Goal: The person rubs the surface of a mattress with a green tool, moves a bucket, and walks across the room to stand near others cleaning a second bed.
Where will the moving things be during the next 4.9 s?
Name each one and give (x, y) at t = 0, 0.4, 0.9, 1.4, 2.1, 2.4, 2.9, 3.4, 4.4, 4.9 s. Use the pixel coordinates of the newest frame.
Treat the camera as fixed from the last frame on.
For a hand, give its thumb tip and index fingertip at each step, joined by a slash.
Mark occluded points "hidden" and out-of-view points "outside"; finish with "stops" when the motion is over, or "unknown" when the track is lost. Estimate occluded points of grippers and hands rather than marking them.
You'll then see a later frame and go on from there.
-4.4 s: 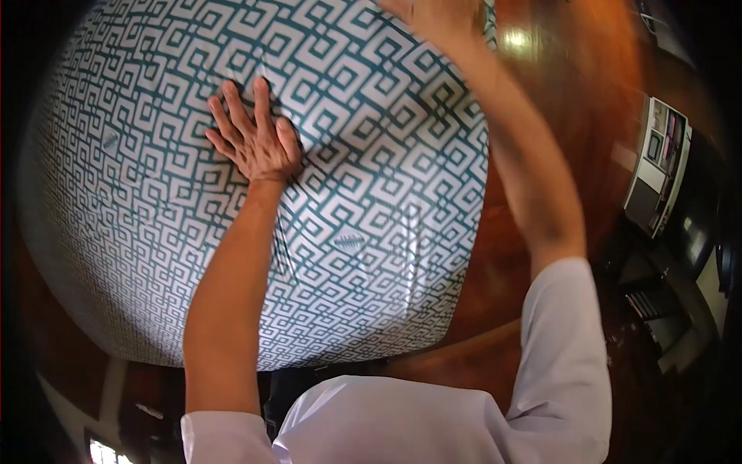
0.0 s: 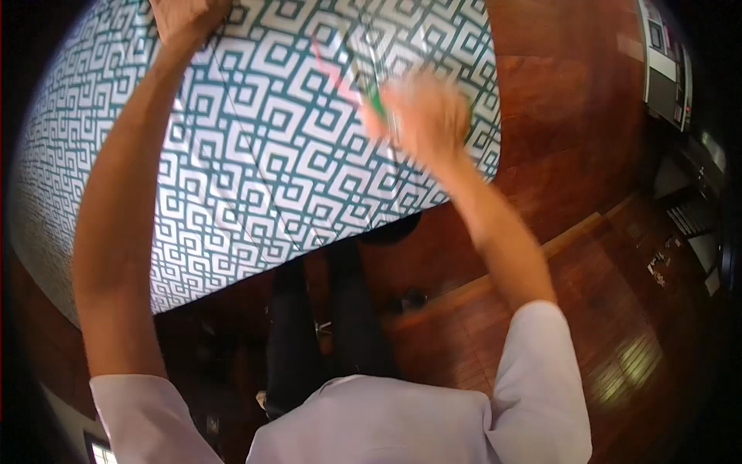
green tool with red string: (378, 100) (408, 169) hidden hidden (460, 52) hidden hidden hidden outside (445, 33)
right hand: (361, 113)/(395, 102) (374, 162)/(400, 168) unknown

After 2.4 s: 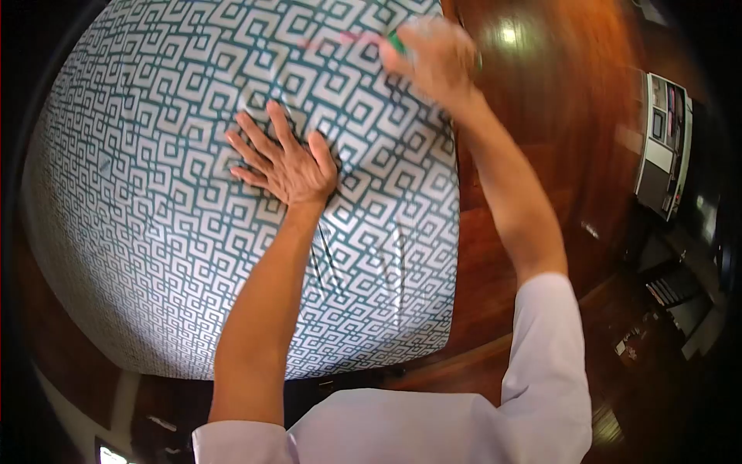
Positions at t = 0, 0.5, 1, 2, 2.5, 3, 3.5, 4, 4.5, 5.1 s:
green tool with red string: (413, 48) hidden hidden (420, 277) (420, 316) (420, 343) (419, 362) (350, 390) (384, 430) (411, 421)

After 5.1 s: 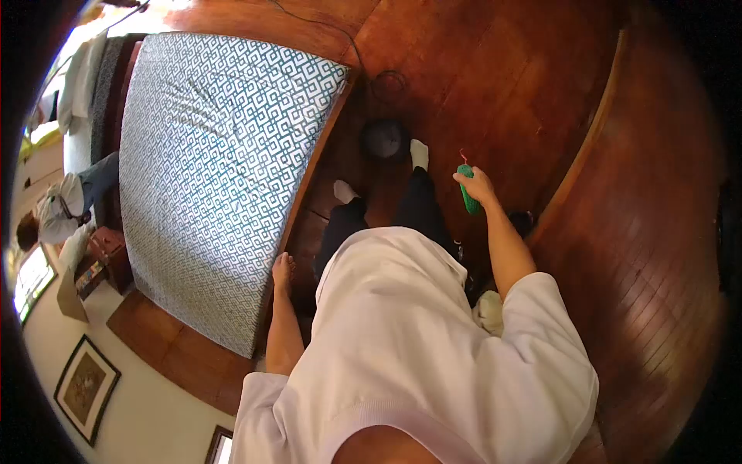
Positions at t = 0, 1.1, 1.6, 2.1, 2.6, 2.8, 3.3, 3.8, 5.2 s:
green tool with red string: (468, 189) (352, 170) (367, 282) (366, 280) (347, 281) (376, 287) (355, 277) (357, 281) (406, 160)
left hand: (287, 248)/(292, 250) (348, 160)/(337, 162) (376, 277)/(365, 288) (370, 276)/(365, 286) (348, 274)/(340, 283) (376, 279)/(372, 289) (358, 271)/(353, 278) (364, 274)/(355, 281) (379, 199)/(367, 189)
right hand: (456, 171)/(468, 169) (375, 182)/(364, 163) (470, 119)/(474, 122) (440, 112)/(444, 114) (463, 132)/(469, 140) (470, 143)/(478, 151) (446, 114)/(450, 119) (472, 141)/(474, 145) (385, 157)/(386, 156)

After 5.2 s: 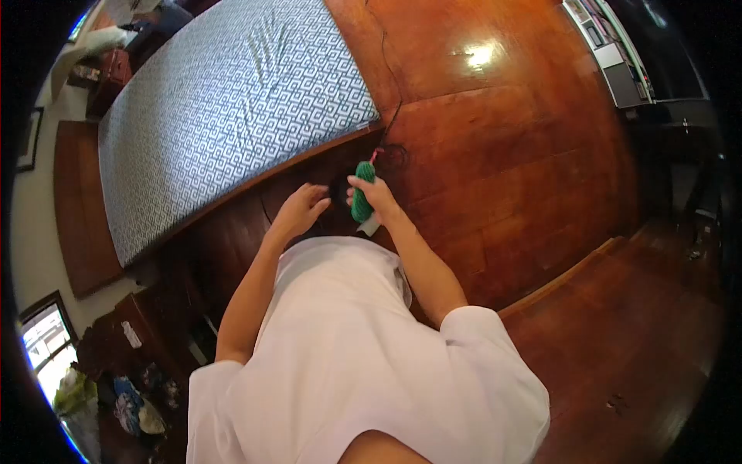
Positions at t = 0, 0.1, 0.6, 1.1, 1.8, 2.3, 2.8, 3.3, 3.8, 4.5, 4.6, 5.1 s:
green tool with red string: (363, 191) (382, 197) (429, 252) (415, 212) (417, 232) (425, 223) (415, 226) (420, 221) (418, 225) (421, 218) stops
left hand: (325, 198)/(323, 188) (299, 204)/(297, 195) (249, 292)/(247, 291) (257, 223)/(257, 220) (271, 269)/(271, 269) (269, 242)/(271, 244) (268, 251)/(270, 254) (264, 251)/(266, 253) (264, 253)/(266, 254) (268, 247)/(269, 249) (269, 249)/(270, 251) (267, 253)/(268, 253)
right hand: (352, 177)/(353, 179) (369, 188)/(375, 185) (423, 239)/(430, 243) (405, 202)/(412, 199) (405, 223)/(415, 221) (413, 211)/(422, 209) (403, 216)/(411, 215) (408, 210)/(416, 208) (407, 214)/(415, 213) (409, 206)/(414, 205) stops

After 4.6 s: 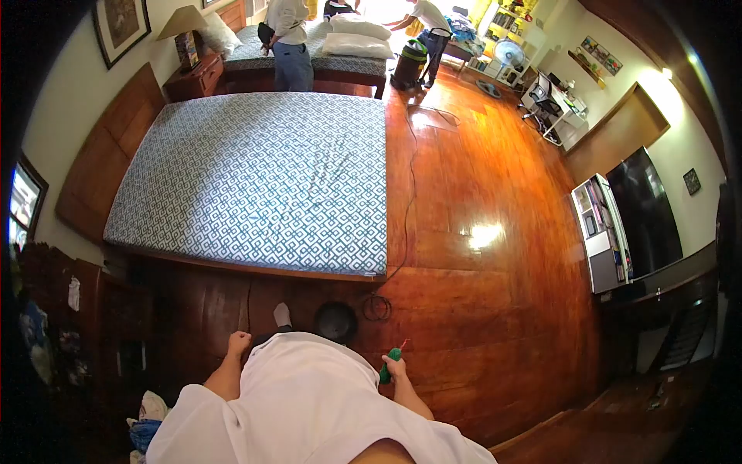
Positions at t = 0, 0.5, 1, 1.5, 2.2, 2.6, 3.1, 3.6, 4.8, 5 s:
green tool with red string: (390, 364) (388, 364) (390, 363) (388, 363) (349, 354) (336, 339) (334, 324) stops
left hand: (249, 333)/(248, 335) (247, 335)/(247, 336) (245, 330)/(246, 330) (247, 331)/(247, 334) (215, 367)/(215, 366) (215, 373)/(215, 371) (229, 341)/(230, 341) (275, 282)/(280, 292) (243, 313)/(245, 321) (235, 333)/(237, 339)
right hand: (382, 353)/(386, 354) (379, 352)/(384, 354) (382, 350)/(386, 352) (381, 349)/(385, 350) (353, 342)/(359, 347) (344, 338)/(347, 340) (360, 357)/(361, 361) (355, 327)/(347, 328) (376, 371)/(372, 376) (368, 399)/(367, 404)

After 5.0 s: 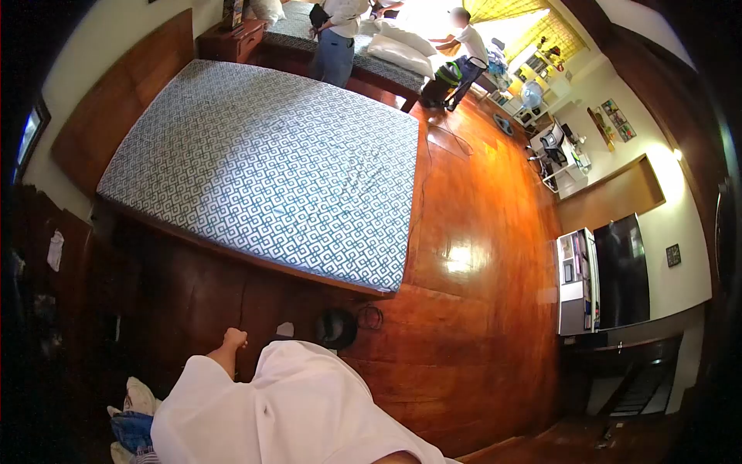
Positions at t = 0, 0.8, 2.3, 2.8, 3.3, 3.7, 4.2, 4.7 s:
left hand: (244, 330)/(245, 337) (277, 302)/(276, 307) (267, 315)/(269, 320) (291, 308)/(289, 315) (363, 334)/(359, 339) (392, 326)/(388, 331) (447, 268)/(440, 269) (487, 212)/(482, 213)
right hand: (374, 407)/(372, 412) (389, 381)/(386, 382) (377, 403)/(373, 407) (390, 413)/(386, 417) (459, 400)/(460, 405) (466, 360)/(463, 363) (490, 358)/(487, 360) (501, 299)/(500, 302)

